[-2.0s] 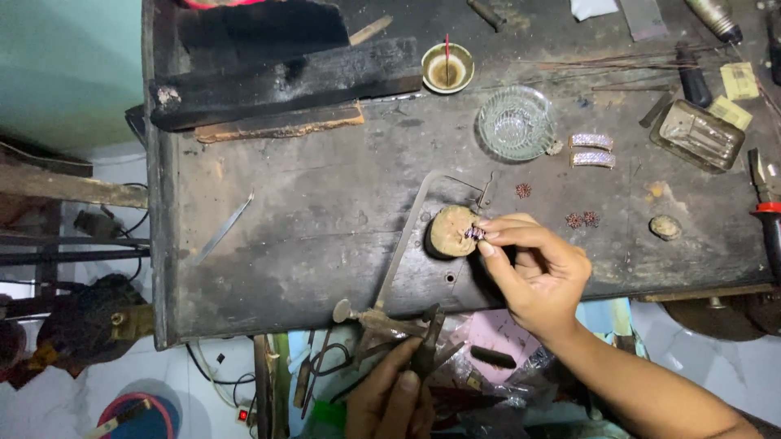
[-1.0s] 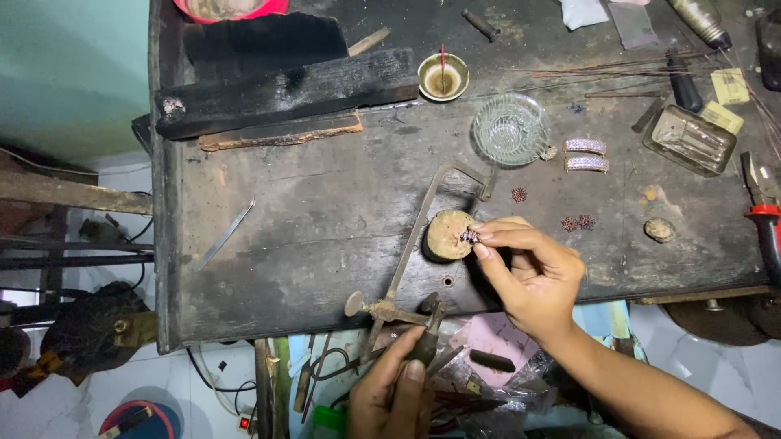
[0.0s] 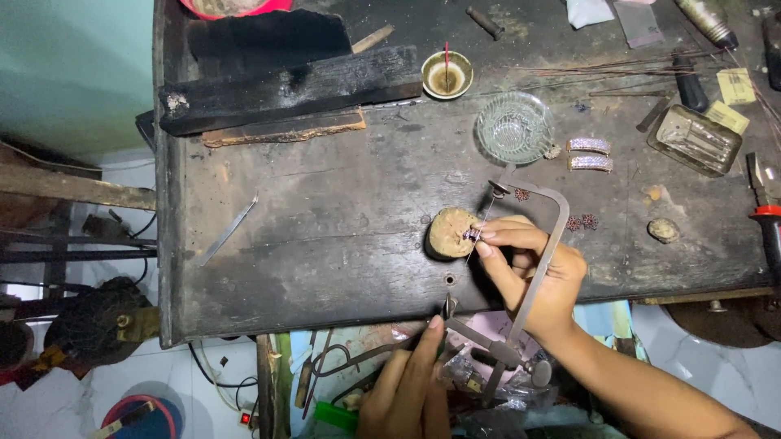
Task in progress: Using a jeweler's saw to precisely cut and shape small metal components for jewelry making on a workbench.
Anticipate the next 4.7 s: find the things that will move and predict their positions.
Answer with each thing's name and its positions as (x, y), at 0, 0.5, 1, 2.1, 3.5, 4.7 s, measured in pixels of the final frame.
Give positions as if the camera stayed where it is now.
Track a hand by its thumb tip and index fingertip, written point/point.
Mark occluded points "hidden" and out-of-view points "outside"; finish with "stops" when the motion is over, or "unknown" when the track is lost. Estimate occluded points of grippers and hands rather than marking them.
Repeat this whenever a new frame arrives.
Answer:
jeweler's saw: (536, 283) (526, 307) (387, 273) (384, 266) (383, 265) (412, 257)
small gem-studded jewelry piece: (472, 234) (472, 234) (522, 243) (555, 316) (541, 291) (473, 236)
left hand: (432, 364)/(440, 321) (423, 391)/(432, 351) (398, 356)/(403, 341) (403, 354)/(412, 326) (402, 355)/(411, 326) (431, 351)/(439, 320)
right hand: (482, 244)/(489, 243) (482, 243)/(488, 243) (532, 262)/(558, 253) (538, 326)/(583, 329) (539, 303)/(564, 296) (481, 241)/(487, 240)

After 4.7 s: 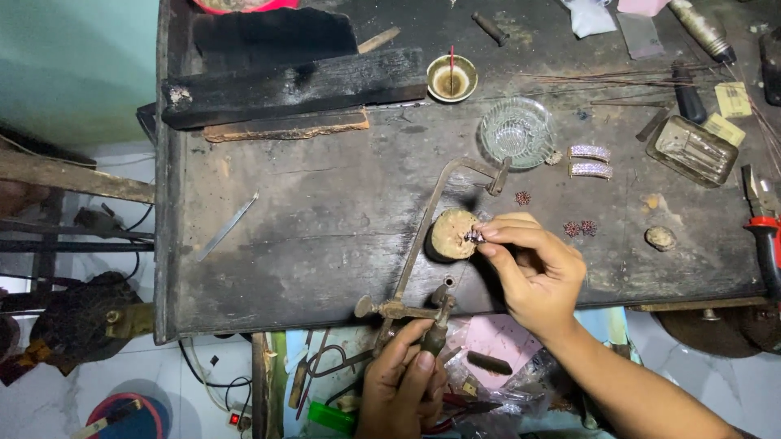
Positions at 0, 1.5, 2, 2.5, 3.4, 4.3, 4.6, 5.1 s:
jeweler's saw: (412, 256) (399, 258) (396, 264) (395, 266) (396, 265) (399, 271) stops
left hand: (430, 351)/(437, 320) (415, 362)/(422, 329) (412, 371)/(419, 337) (410, 369)/(423, 341) (414, 369)/(427, 341) (419, 370)/(434, 343) (415, 376)/(429, 345) (412, 382)/(418, 347)

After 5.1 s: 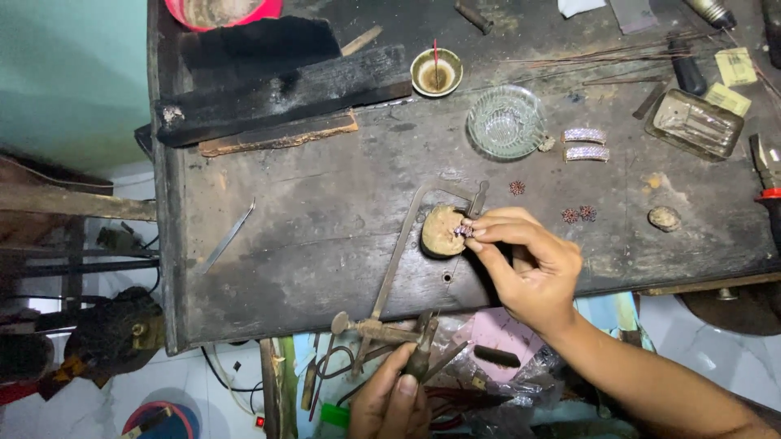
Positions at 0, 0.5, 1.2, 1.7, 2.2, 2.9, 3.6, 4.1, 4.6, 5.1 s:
jeweler's saw: (390, 272) (382, 279) (376, 255) (374, 250) (376, 249) (405, 275) (510, 278) (511, 276) (512, 276) (525, 263)
small gem-studded jewelry piece: (464, 230) (464, 231) (548, 271) (581, 295) (576, 291) (496, 223) (463, 231) stops
left hand: (412, 381)/(419, 345) (405, 383)/(421, 353) (401, 350)/(403, 317) (399, 345)/(404, 312) (402, 345)/(405, 311) (406, 371)/(399, 332) (430, 359)/(436, 322) (430, 356)/(438, 320) (426, 356)/(434, 316) (436, 350)/(444, 305)
right hand: (468, 238)/(476, 237) (470, 238)/(477, 237) (543, 283)/(579, 271) (572, 312)/(604, 306) (554, 303)/(593, 307) (497, 240)/(505, 223) (473, 238)/(479, 232) stops

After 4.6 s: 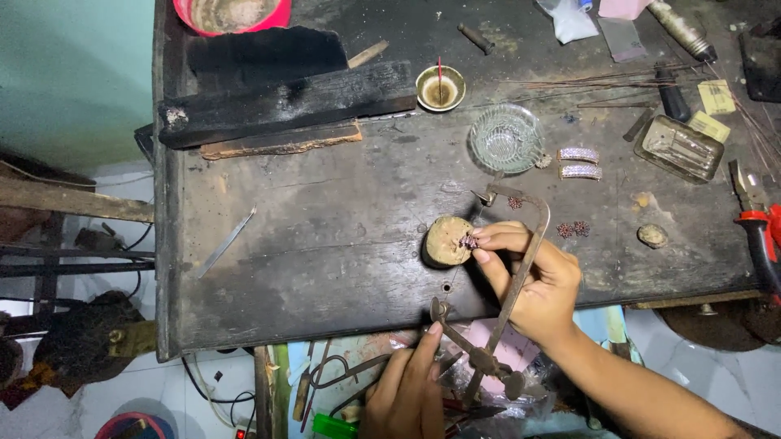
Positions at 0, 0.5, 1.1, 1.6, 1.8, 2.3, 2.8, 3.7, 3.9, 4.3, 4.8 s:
jeweler's saw: (515, 288) (529, 275) (533, 274) (525, 282) (530, 273) (525, 280) (522, 305) (517, 316) (533, 282) (534, 281) (526, 301)
left hand: (430, 365)/(439, 325) (440, 359)/(449, 315) (442, 352)/(447, 357) (436, 362)/(445, 331) (443, 348)/(449, 310) (437, 355)/(443, 315) (430, 379)/(439, 341) (430, 394)/(432, 355) (446, 351)/(447, 344) (444, 356)/(447, 348) (437, 378)/(442, 340)

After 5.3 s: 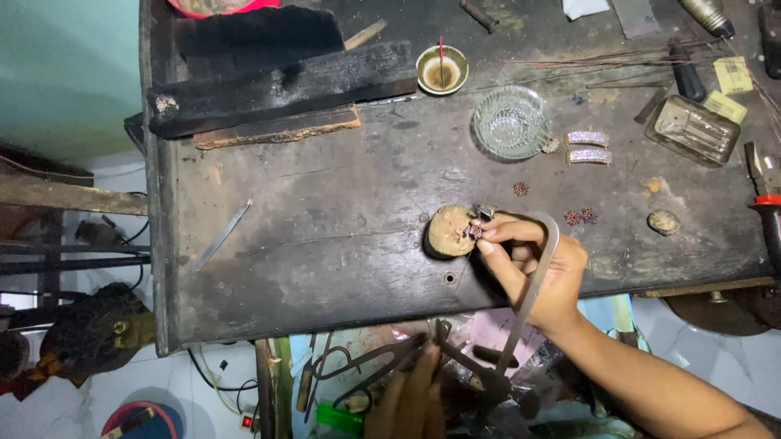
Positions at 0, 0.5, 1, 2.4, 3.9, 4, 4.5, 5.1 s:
jeweler's saw: (525, 310) (529, 286) (457, 290) (407, 252) (543, 266) (544, 265) (521, 297) (497, 286)
left hand: (437, 389)/(438, 349) (440, 356)/(443, 317) (435, 379)/(430, 335) (426, 352)/(446, 327) (444, 351)/(446, 309) (445, 346)/(445, 307) (430, 378)/(438, 339) (426, 367)/(434, 331)

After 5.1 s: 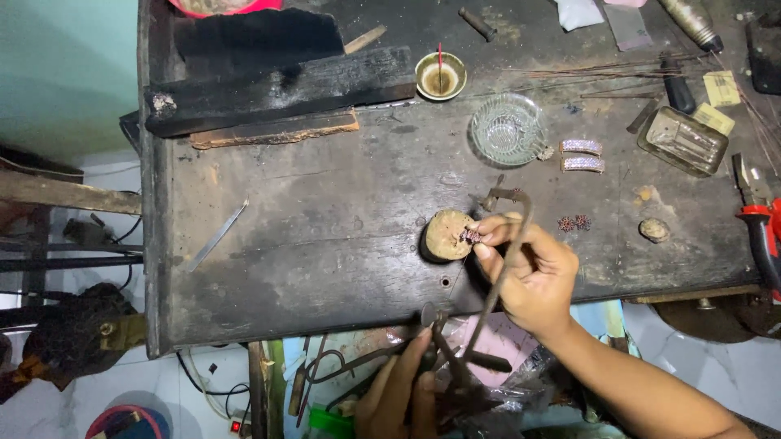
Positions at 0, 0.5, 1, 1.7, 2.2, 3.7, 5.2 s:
jeweler's saw: (494, 293) (415, 279) (405, 260) (402, 263) (401, 263) (335, 268) (411, 273)
small gem-studded jewelry piece: (470, 237) (472, 238) (473, 238) (473, 238) (473, 237) (493, 235) (561, 299)
left hand: (424, 373)/(431, 337) (417, 382)/(424, 362) (421, 365)/(433, 335) (416, 368)/(426, 342) (414, 372)/(420, 345) (361, 355)/(370, 324) (397, 359)/(400, 316)
right hand: (481, 248)/(489, 245) (482, 247)/(490, 249) (483, 247)/(488, 248) (484, 247)/(489, 248) (483, 246)/(491, 248) (505, 244)/(520, 238) (545, 310)/(580, 303)

